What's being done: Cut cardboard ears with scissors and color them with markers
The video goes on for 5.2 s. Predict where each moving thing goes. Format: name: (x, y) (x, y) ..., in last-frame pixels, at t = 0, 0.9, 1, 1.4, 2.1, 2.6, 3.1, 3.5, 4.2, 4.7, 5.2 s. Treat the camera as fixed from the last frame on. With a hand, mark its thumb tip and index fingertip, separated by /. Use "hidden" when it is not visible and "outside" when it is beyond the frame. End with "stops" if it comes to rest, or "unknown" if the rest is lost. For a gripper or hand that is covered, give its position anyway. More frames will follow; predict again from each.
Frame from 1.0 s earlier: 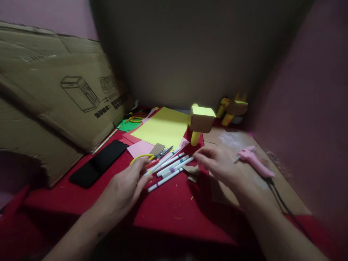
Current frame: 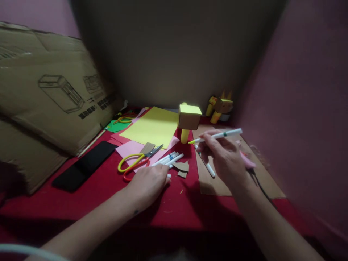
white marker with yellow tip: (216, 136) (190, 160) (194, 159) (198, 152) (206, 158) (202, 162) (204, 165) (203, 162) (204, 162) stops
pointed cardboard ear: (182, 166) (182, 162) (178, 159) (177, 147) (173, 146) (174, 150) stops
left hand: (168, 176)/(165, 177) (171, 162)/(171, 166) (175, 160)/(176, 164) (180, 142)/(179, 153) (179, 151)/(181, 150) (176, 157)/(184, 147) (173, 148)/(184, 144) (176, 150)/(185, 151) (175, 150)/(185, 150) stops
right hand: (204, 135)/(201, 138) (184, 165)/(182, 162) (182, 162)/(184, 159) (183, 154)/(188, 153) (192, 154)/(190, 155) (189, 158)/(187, 156) (190, 160)/(189, 161) (189, 157)/(188, 156) (190, 157)/(188, 156) (190, 158)/(189, 159) (190, 160)/(188, 161)

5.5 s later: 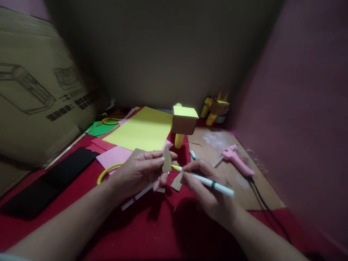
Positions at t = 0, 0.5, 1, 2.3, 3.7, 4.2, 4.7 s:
white marker with yellow tip: (203, 180) (205, 184) (203, 181) (202, 185) (203, 182) (204, 183) (204, 187)
right hand: (187, 175)/(184, 175) (187, 177)/(184, 181) (187, 176)/(184, 177) (183, 179)/(181, 183) (186, 176)/(183, 176) (186, 177)/(184, 179) (186, 180)/(184, 183)

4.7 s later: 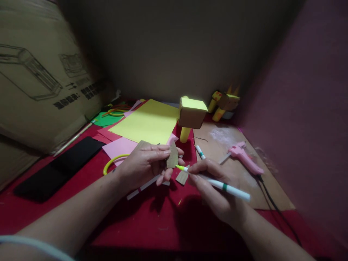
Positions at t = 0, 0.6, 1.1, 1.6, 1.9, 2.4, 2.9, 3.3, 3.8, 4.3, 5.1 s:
right hand: (194, 174)/(191, 177) (194, 175)/(191, 178) (192, 174)/(189, 176) (192, 173)/(188, 174) (193, 177)/(190, 181) (191, 178)/(188, 181) (194, 176)/(191, 179) (193, 176)/(190, 180) (190, 178)/(189, 184) (189, 177)/(188, 181) (189, 174)/(187, 176)

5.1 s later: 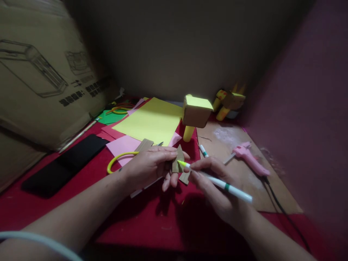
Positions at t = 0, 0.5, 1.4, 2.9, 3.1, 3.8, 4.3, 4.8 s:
pointed cardboard ear: (178, 159) (180, 160) (183, 163) (175, 163) (177, 164) (179, 168) stops
left hand: (178, 154)/(193, 157) (178, 155)/(193, 158) (178, 160)/(192, 162) (180, 152)/(176, 165) (183, 154)/(175, 166) (182, 159)/(177, 169) stops
right hand: (195, 174)/(192, 175) (191, 178)/(191, 182) (192, 178)/(191, 181) (197, 178)/(197, 180) (197, 172)/(196, 174) (193, 178)/(192, 181) (192, 182)/(193, 184) (195, 179)/(195, 183)

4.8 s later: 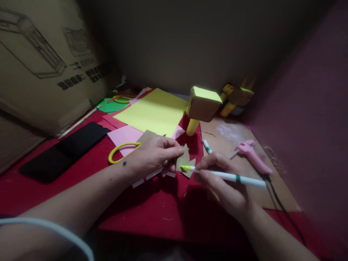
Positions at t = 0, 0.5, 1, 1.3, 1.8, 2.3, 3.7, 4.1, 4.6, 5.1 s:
pointed cardboard ear: (183, 159) (183, 160) (175, 146) (181, 154) stops
left hand: (188, 151)/(179, 162) (187, 150)/(181, 159) (179, 137)/(175, 148) (185, 146)/(179, 157) stops

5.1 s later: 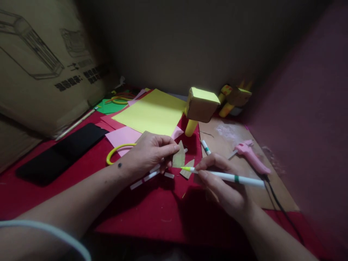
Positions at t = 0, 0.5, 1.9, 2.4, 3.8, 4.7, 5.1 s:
pointed cardboard ear: (179, 155) (178, 154) (178, 156) (180, 158) (182, 160) (181, 164) (180, 164)
left hand: (182, 148)/(177, 158) (182, 146)/(176, 157) (183, 148)/(178, 158) (183, 150)/(179, 161) (186, 153)/(180, 163) stops
right hand: (199, 171)/(200, 175) (201, 172)/(202, 175) (202, 169)/(200, 172) (197, 170)/(193, 170) (194, 173)/(193, 176) (198, 170)/(196, 170) (196, 172)/(194, 173)

